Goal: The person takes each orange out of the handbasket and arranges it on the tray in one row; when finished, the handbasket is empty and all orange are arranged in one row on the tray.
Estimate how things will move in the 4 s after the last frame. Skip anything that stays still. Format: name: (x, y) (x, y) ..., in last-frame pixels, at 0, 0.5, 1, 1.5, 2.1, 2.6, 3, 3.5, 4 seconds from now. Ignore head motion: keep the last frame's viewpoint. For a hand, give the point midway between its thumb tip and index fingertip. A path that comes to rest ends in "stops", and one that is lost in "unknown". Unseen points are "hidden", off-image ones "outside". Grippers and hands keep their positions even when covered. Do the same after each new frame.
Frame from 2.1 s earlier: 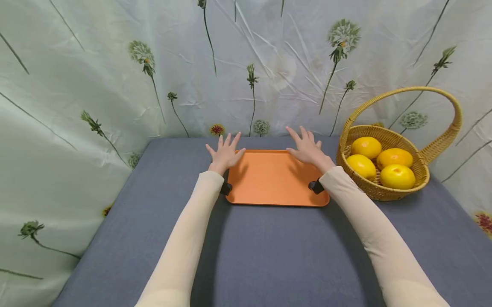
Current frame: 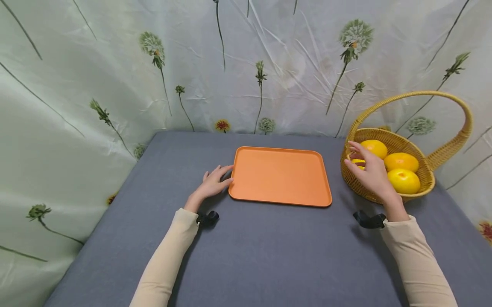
yellow-orange round orange: (363, 169) (363, 169) (363, 169) (362, 168) (363, 168) (363, 168) (366, 164) (374, 158) (380, 156)
right hand: (346, 151) (369, 149) (364, 155) (358, 162) (360, 162) (361, 163) (366, 158) (377, 150) (388, 149)

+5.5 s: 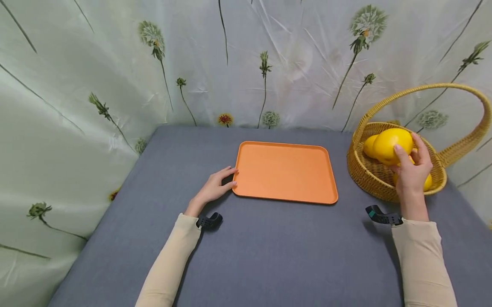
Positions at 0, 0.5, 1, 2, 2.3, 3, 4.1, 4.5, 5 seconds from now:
yellow-orange round orange: (393, 146) (393, 144) (391, 141) (341, 147) (331, 148) (309, 148) (280, 153) (268, 156) (257, 155)
right hand: (403, 139) (404, 137) (403, 136) (349, 141) (337, 142) (313, 142) (280, 145) (267, 146) (256, 145)

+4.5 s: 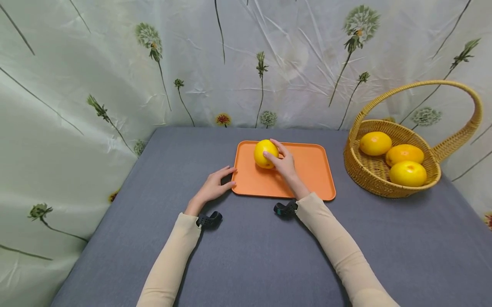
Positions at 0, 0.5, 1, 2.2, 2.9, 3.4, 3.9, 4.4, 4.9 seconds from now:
yellow-orange round orange: (266, 154) (255, 154) (246, 151) stops
right hand: (265, 145) (254, 144) (243, 142) (243, 147) (245, 146) (248, 147) (259, 145) (273, 146) (289, 148)

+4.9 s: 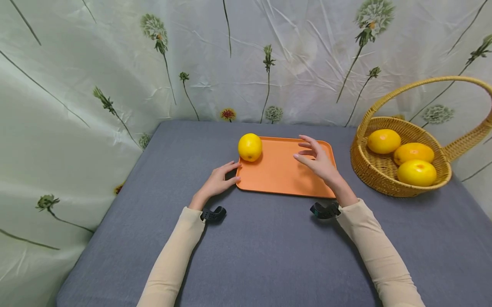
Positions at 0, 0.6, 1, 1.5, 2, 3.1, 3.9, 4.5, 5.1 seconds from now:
yellow-orange round orange: (417, 173) (417, 173) (417, 173) (417, 173) (417, 173) (414, 174) (398, 172) (396, 173) (397, 160)
right hand: (295, 145) (317, 146) (333, 145) (354, 143) (386, 143) (425, 150) (396, 163) (392, 167) (398, 155)

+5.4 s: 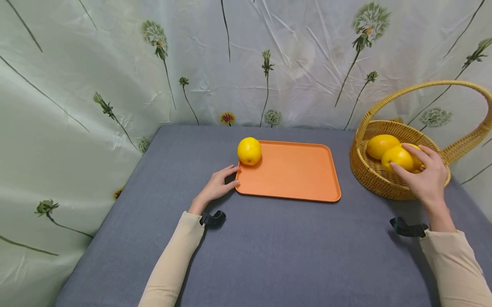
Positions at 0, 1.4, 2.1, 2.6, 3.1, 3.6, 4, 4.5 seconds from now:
yellow-orange round orange: (397, 160) (366, 153) (342, 155) (329, 155) (320, 153) (309, 152) (300, 148) (286, 150)
right hand: (399, 155) (364, 155) (339, 159) (326, 159) (316, 157) (305, 155) (296, 151) (281, 150)

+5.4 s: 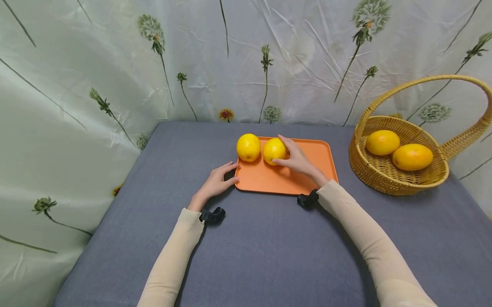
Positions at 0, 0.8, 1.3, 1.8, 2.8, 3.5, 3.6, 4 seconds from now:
right hand: (272, 147) (271, 147) (271, 146) (271, 145) (285, 142) (308, 140) (312, 140) (330, 137)

